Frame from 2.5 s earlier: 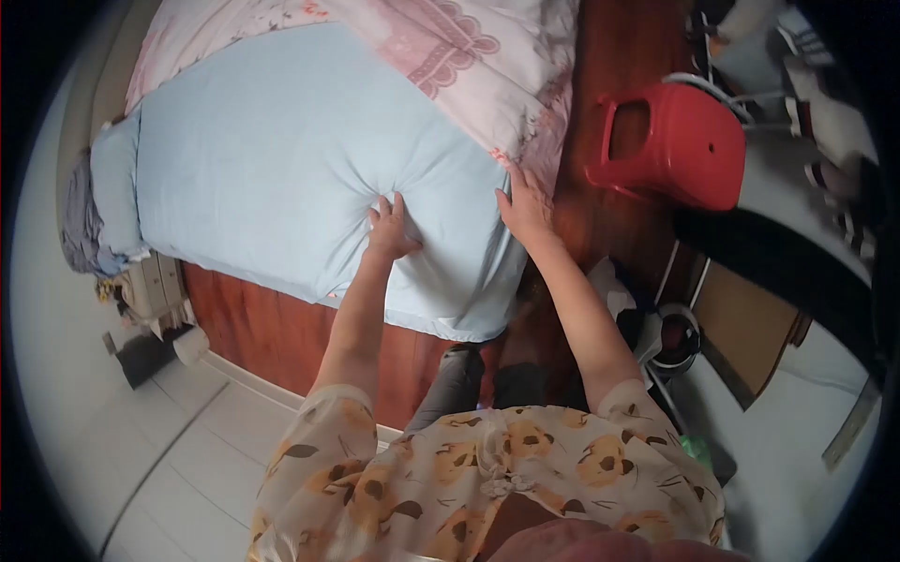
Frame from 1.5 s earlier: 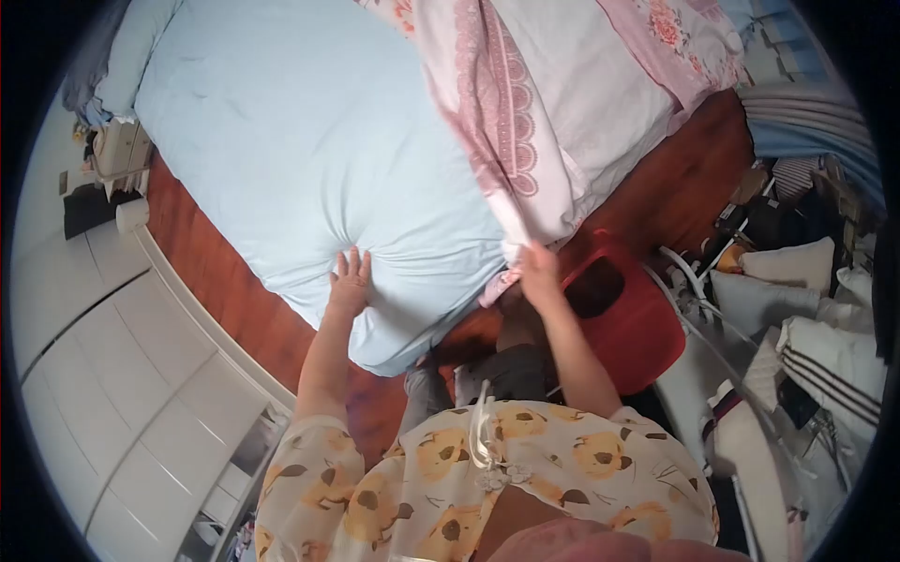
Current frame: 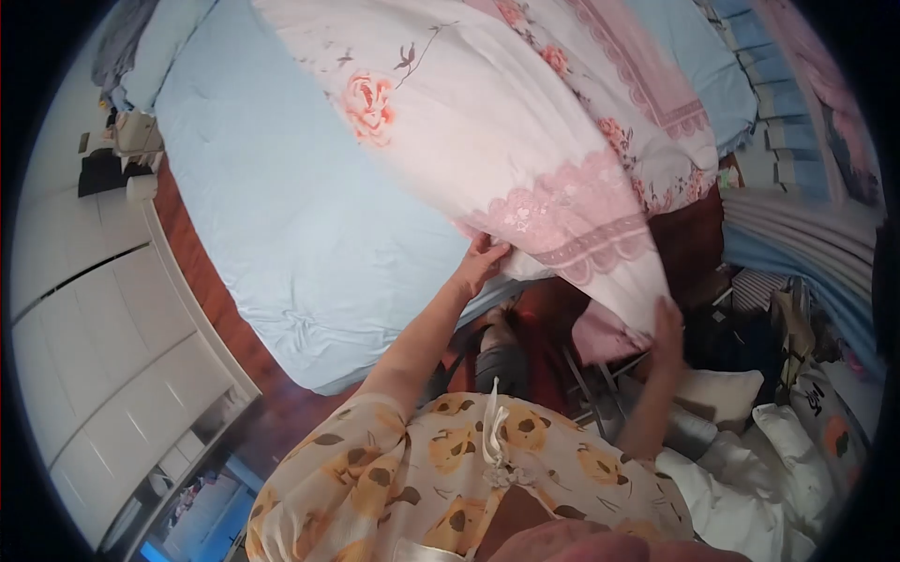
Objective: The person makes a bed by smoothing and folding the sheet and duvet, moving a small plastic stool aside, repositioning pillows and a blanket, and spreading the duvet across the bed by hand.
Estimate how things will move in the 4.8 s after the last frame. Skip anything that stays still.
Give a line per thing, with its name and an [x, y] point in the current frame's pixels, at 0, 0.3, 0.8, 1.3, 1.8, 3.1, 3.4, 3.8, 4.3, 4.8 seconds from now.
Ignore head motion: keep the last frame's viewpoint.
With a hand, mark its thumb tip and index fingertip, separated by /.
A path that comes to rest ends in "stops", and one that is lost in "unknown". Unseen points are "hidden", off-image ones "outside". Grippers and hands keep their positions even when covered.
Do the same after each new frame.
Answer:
pink floral duvet cover: [520, 119] [520, 142] [538, 158] [549, 157] outside stops
red plastic stool: [541, 358] [541, 358] [541, 358] [541, 358] [541, 358] [530, 397] [535, 387] [519, 401] [438, 489] [301, 512]
left hand: [510, 243]/[502, 233] [506, 245]/[498, 237] [494, 255]/[497, 260] [499, 262]/[494, 264] [469, 270]/[465, 267] [481, 423]/[465, 425] [470, 413]/[469, 418] [472, 446]/[490, 448] outside/[419, 551] outside/[296, 561]
right hand: [662, 302]/[659, 297] [646, 270]/[637, 269] [677, 258]/[667, 251] [675, 230]/[667, 231] [570, 227]/[580, 206] [402, 300]/[410, 289] [404, 294]/[412, 284] [407, 303]/[410, 291] [393, 391]/[392, 381] [302, 420]/[291, 409]

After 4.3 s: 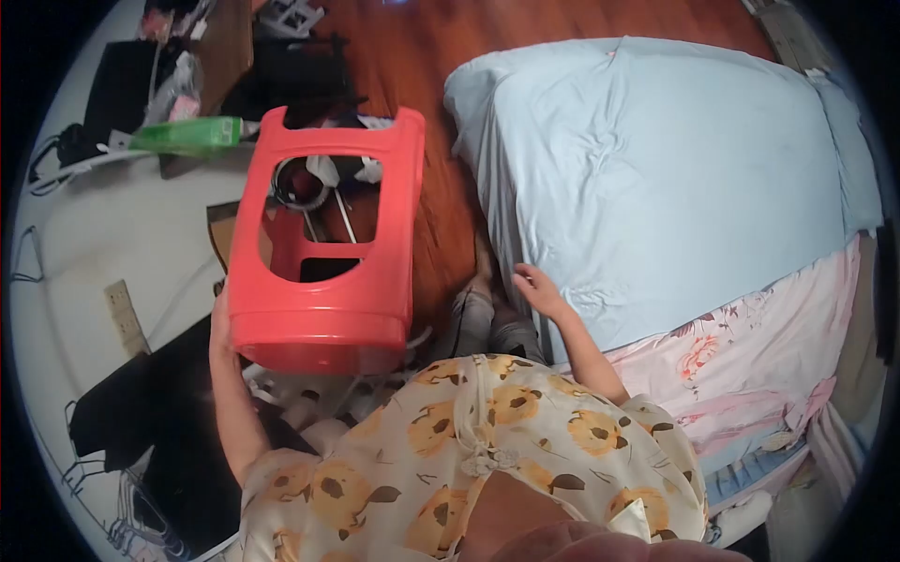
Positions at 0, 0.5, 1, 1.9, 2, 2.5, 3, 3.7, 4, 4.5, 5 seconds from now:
red plastic stool: [326, 253] [322, 41] outside hidden hidden hidden hidden hidden hidden hidden hidden
left hand: [230, 278]/[249, 274] [169, 97]/[200, 72] outside unknown
right hand: [516, 278]/[518, 267] [546, 184]/[560, 165] [534, 92]/[558, 87] outside unknown

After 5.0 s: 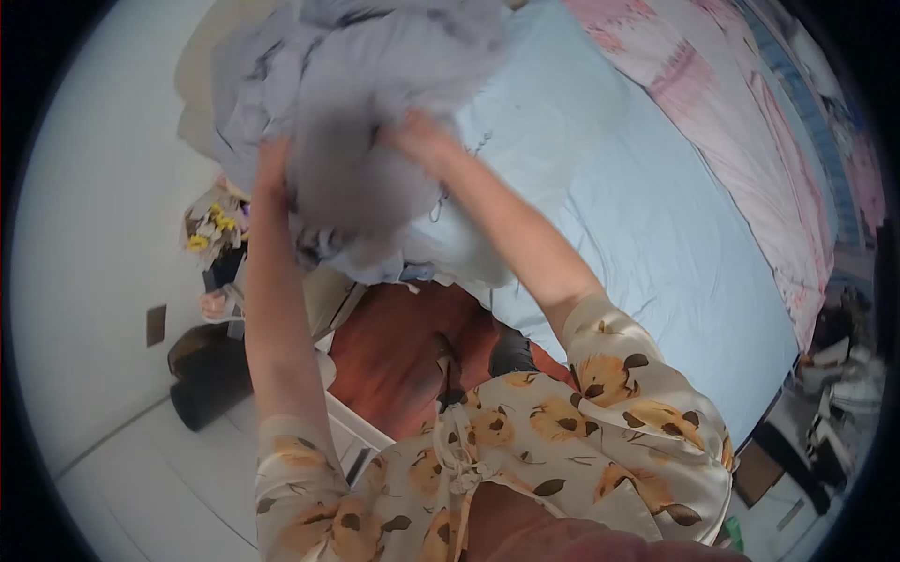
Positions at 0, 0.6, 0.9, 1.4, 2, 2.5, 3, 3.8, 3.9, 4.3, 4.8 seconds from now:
gray and blue blanket: [359, 119] [727, 291] [682, 297] [653, 256] stops
pair of light blue pillows: [527, 133] [527, 133] [527, 133] [491, 145] [457, 129] [465, 145] [509, 346] outside outside outside [485, 558]
right hand: [376, 141]/[402, 116] [721, 381]/[730, 360] [729, 365]/[741, 360] [572, 177]/[573, 192] [528, 143]/[512, 152] [551, 152]/[516, 145] unknown

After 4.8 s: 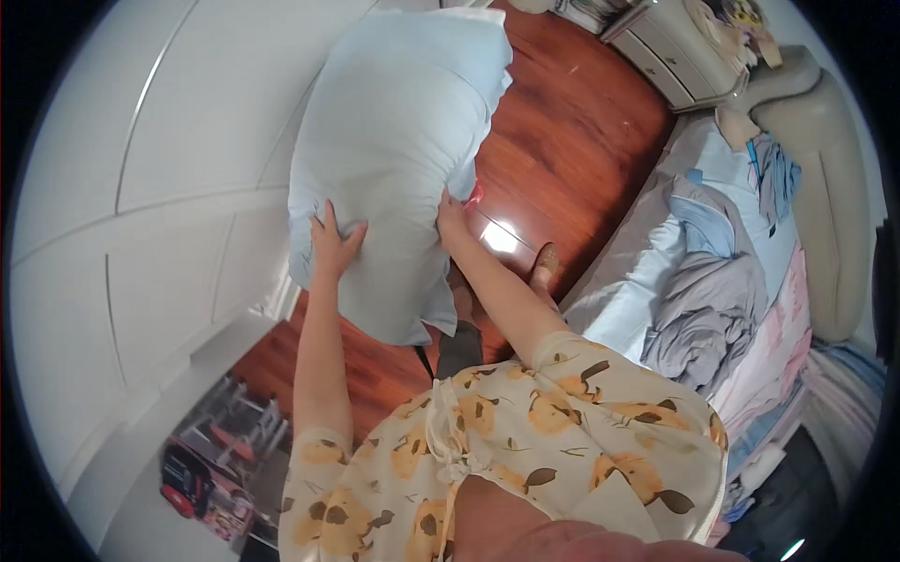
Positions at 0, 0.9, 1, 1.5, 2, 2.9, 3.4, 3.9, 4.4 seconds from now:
gray and blue blanket: [703, 295] [703, 295] [703, 295] [697, 317] [724, 302] [768, 191] [762, 161] [762, 177] [752, 186]
pair of light blue pillows: [394, 169] [602, 164] [602, 164] [602, 164] hidden hidden hidden hidden hidden
left hand: [362, 225]/[324, 201] [616, 264]/[636, 224] [653, 274]/[680, 245] [722, 281]/[740, 262] [743, 278]/[738, 256] [828, 173]/[822, 176] [765, 153]/[763, 146] [794, 175]/[789, 170] [767, 203]/[766, 187]
right hand: [441, 186]/[434, 197] [713, 363]/[705, 366] [709, 394]/[700, 402] [685, 361]/[675, 371] [713, 311]/[708, 310] [781, 223]/[778, 230] [769, 209]/[768, 215] [755, 237]/[752, 238] [720, 286]/[716, 285]

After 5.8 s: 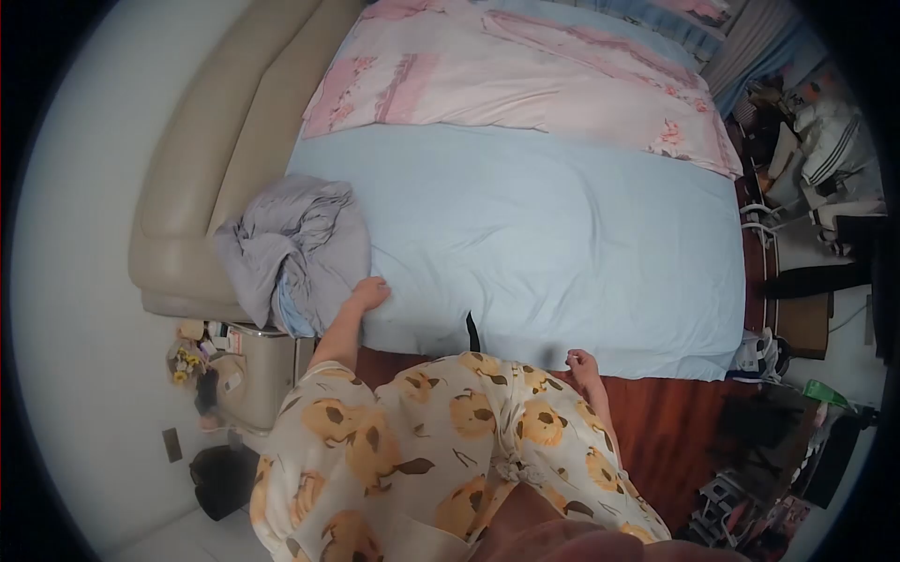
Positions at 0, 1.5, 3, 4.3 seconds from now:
pink floral duvet cover: [520, 81] [520, 81] [481, 138] [552, 126]
left hand: [391, 292]/[385, 286] [384, 125]/[387, 140] [353, 165]/[361, 166] [554, 175]/[546, 158]
right hand: [568, 357]/[566, 353] [578, 156]/[568, 162] [625, 194]/[626, 201] [625, 210]/[635, 204]

